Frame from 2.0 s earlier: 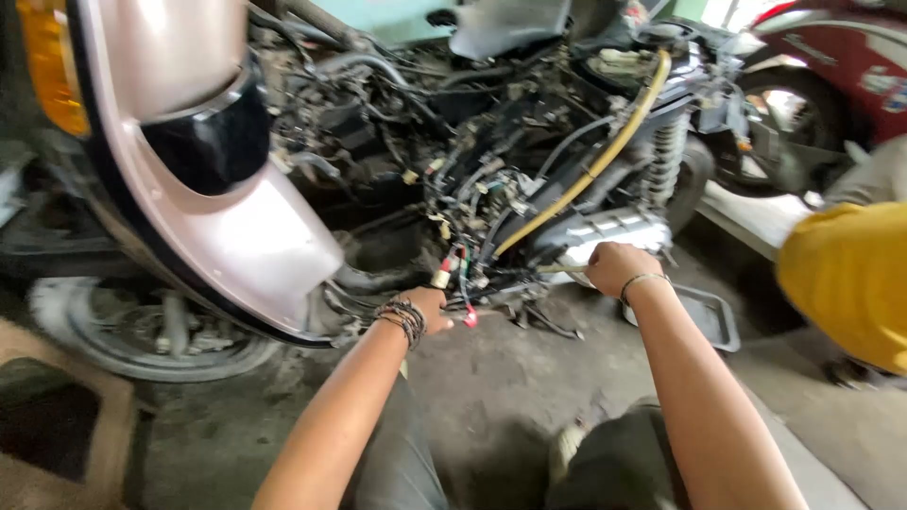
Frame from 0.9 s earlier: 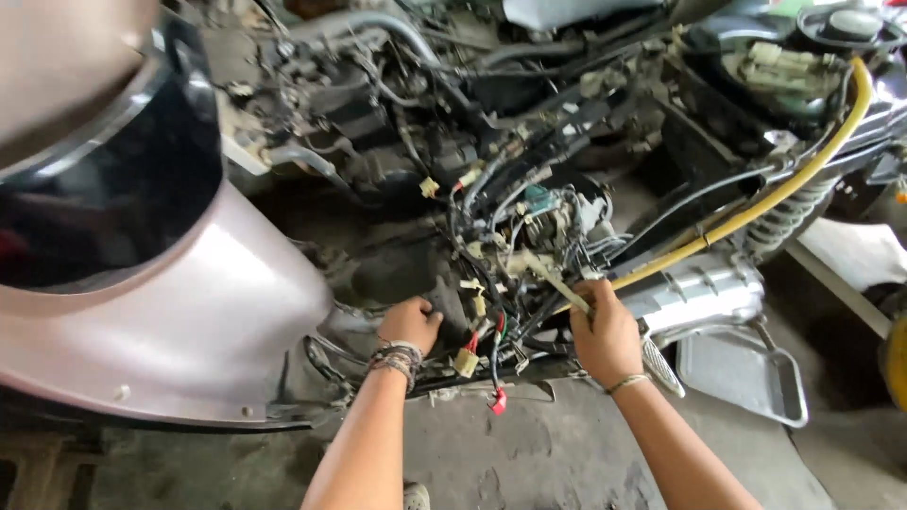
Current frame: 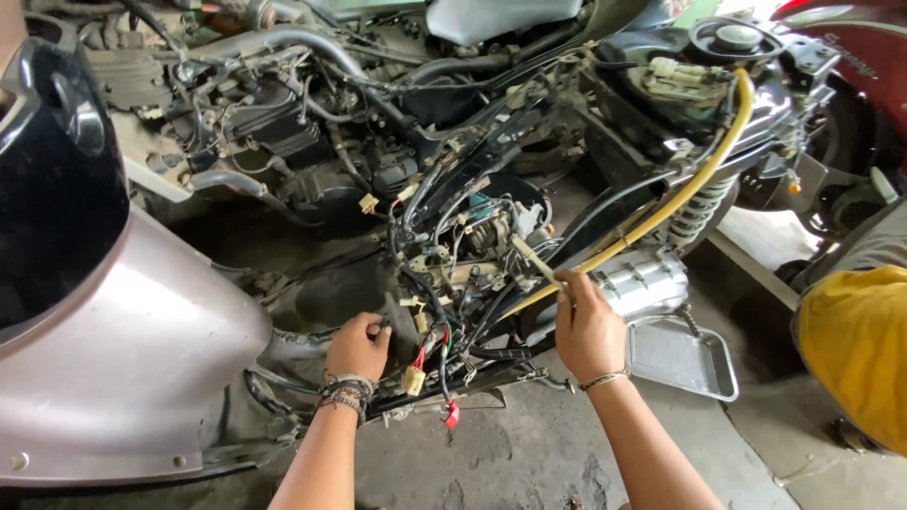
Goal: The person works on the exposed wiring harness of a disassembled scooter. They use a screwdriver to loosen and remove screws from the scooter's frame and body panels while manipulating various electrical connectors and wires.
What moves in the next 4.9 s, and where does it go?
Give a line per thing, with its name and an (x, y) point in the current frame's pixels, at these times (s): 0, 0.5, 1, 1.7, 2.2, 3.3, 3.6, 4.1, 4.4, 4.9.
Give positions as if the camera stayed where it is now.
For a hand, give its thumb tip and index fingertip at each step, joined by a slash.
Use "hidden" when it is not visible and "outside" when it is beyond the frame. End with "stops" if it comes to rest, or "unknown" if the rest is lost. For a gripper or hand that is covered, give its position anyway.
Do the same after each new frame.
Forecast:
small beige-handled brush: (539, 264) (590, 255) (628, 260) (643, 252) (704, 88) (723, 64) (725, 65) (713, 72) (709, 76) (706, 73)
left hand: (386, 328)/(378, 322) (377, 312)/(362, 304) (390, 269)/(375, 251) (564, 295)/(545, 257) (565, 314)/(545, 255) stops
right hand: (559, 296)/(553, 276) (604, 295)/(604, 272) (641, 307)/(637, 275) (656, 307)/(652, 271) (723, 104)/(697, 88) (766, 61)/(731, 69) (766, 62)/(731, 66) (759, 71)/(720, 70) (765, 67)/(708, 82) (741, 81)/(698, 78)

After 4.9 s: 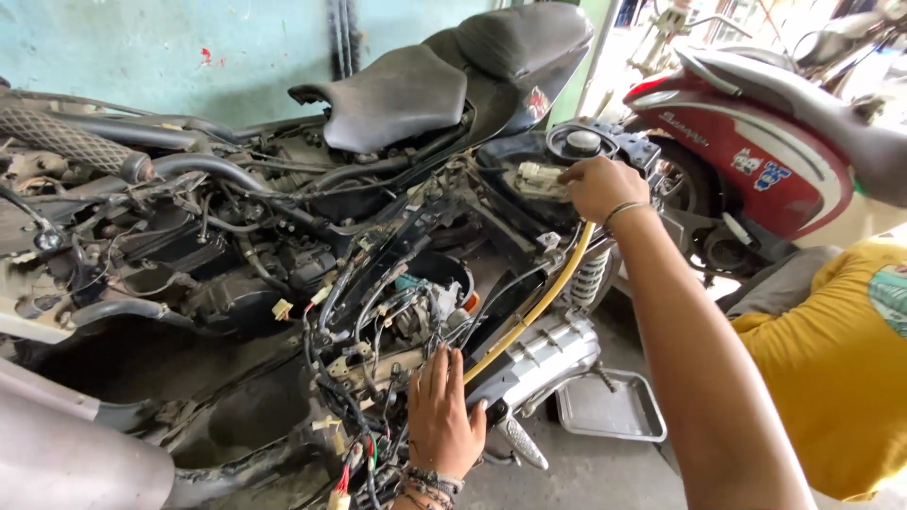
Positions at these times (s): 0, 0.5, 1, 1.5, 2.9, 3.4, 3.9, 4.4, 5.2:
small beige-handled brush: (558, 181) (561, 184) (565, 201) (547, 184) (521, 187) (515, 177) (501, 170) (487, 163) (564, 186)
left hand: (486, 396)/(455, 349) (486, 397)/(454, 349) (485, 396)/(455, 348) (485, 395)/(455, 348) (554, 309)/(524, 241) (548, 306)/(525, 258) (551, 314)/(524, 257) (554, 317)/(525, 258) (561, 319)/(525, 262)
right hand: (584, 188)/(555, 184) (589, 190)/(560, 189) (603, 201)/(561, 202) (569, 191)/(549, 181) (541, 182)/(523, 183) (536, 186)/(515, 176) (502, 163)/(483, 160) (506, 161)/(490, 160) (597, 181)/(567, 187)

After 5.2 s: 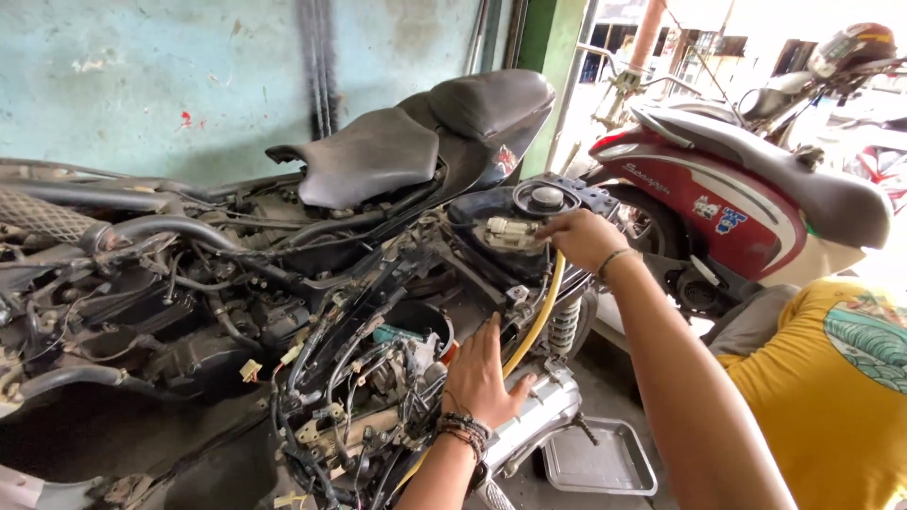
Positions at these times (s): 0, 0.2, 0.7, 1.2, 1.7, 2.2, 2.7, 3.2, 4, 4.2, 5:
small beige-handled brush: (530, 241) (533, 245) (536, 256) (540, 268) (485, 427) (497, 456) (510, 433) (478, 453) outside outside outside
left hand: (535, 373)/(497, 316) (534, 373)/(496, 316) (536, 373)/(496, 318) (512, 413)/(472, 345) (458, 502)/(454, 466) (456, 486)/(452, 464) (446, 482)/(442, 464) (423, 478)/(419, 458) outside/(498, 499) outside outside
right hand: (561, 236)/(533, 241) (569, 243)/(531, 249) (560, 237)/(543, 239) (577, 287)/(548, 273) (497, 470)/(488, 432) (509, 496)/(500, 459) (525, 486)/(517, 444) (507, 486)/(488, 464) outside outside outside

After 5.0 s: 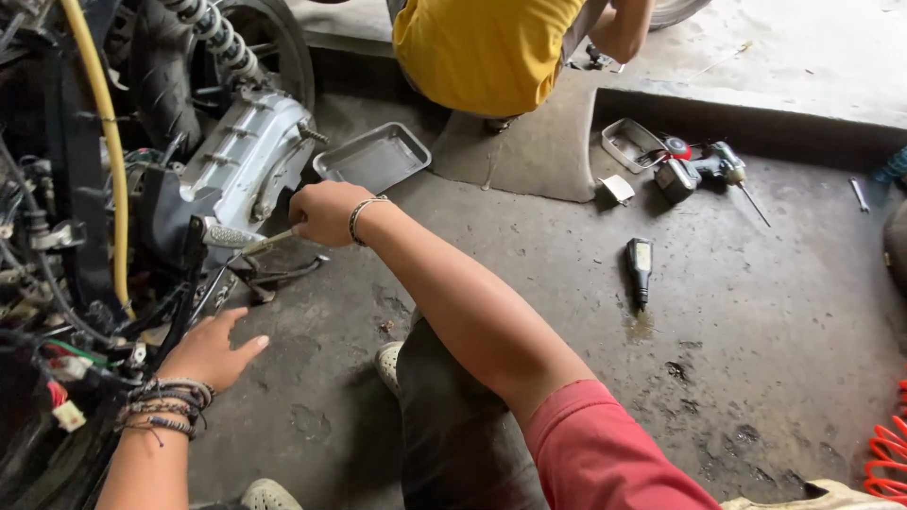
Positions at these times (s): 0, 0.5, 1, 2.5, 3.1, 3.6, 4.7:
small beige-handled brush: (269, 241) (275, 260) (250, 283) (33, 390) (24, 378) (65, 360) (160, 332)
left hand: (266, 337)/(244, 311) (244, 337)/(227, 313) (261, 400)/(233, 411) (45, 498)/(12, 475) (70, 493)/(50, 483) (65, 460)/(61, 457) (61, 411)/(30, 403)
right hand: (296, 227)/(297, 227) (299, 240)/(299, 237) (263, 268)/(269, 258) (75, 379)/(30, 371) (73, 369)/(16, 352) (96, 355)/(75, 334) (186, 312)/(167, 315)

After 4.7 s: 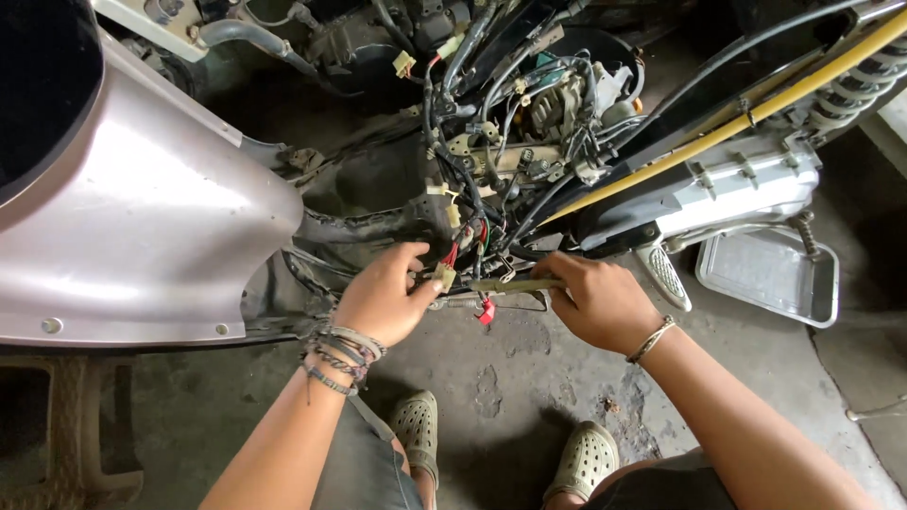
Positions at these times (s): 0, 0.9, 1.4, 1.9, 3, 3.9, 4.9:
small beige-handled brush: (522, 285) (524, 263) (523, 249) (494, 271) (488, 258) (477, 258) (525, 191)
cream connector with red wires: (444, 276) (498, 277) (466, 280) (453, 277) stops
left hand: (437, 284)/(424, 249) (487, 293)/(468, 281) (483, 294)/(459, 269) (475, 295)/(449, 275) (461, 289)/(442, 271) (465, 296)/(442, 277) (462, 297)/(439, 273)
right hand: (554, 294)/(537, 277) (560, 278)/(543, 263) (559, 269)/(541, 253) (526, 287)/(508, 270) (520, 272)/(512, 264) (503, 272)/(509, 282) (545, 218)/(534, 241)

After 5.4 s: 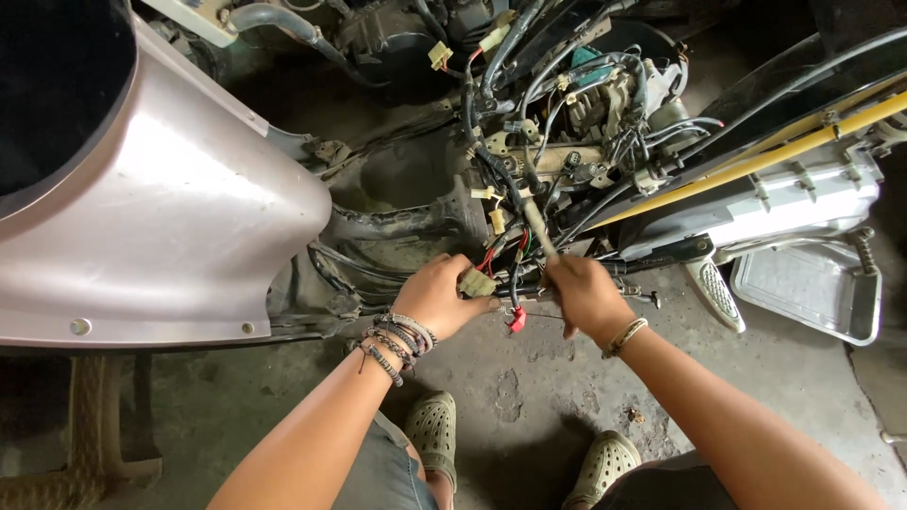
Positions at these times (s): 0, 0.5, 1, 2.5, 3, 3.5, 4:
small beige-handled brush: (541, 234) (520, 337) (570, 297) (569, 302) (545, 313) (600, 298) (659, 282)
cream connector with red wires: (476, 283) (454, 266) (478, 284) stops
left hand: (494, 300)/(473, 282) (473, 277)/(460, 251) (472, 289)/(457, 262) (465, 297)/(452, 272) (465, 308)/(456, 283) (491, 345)/(486, 320) (565, 368)/(555, 339)
right hand: (557, 263)/(548, 292) (545, 343)/(553, 365) (594, 306)/(602, 326) (586, 315)/(589, 342) (570, 318)/(579, 340) (603, 315)/(605, 330) (681, 322)/(677, 318)

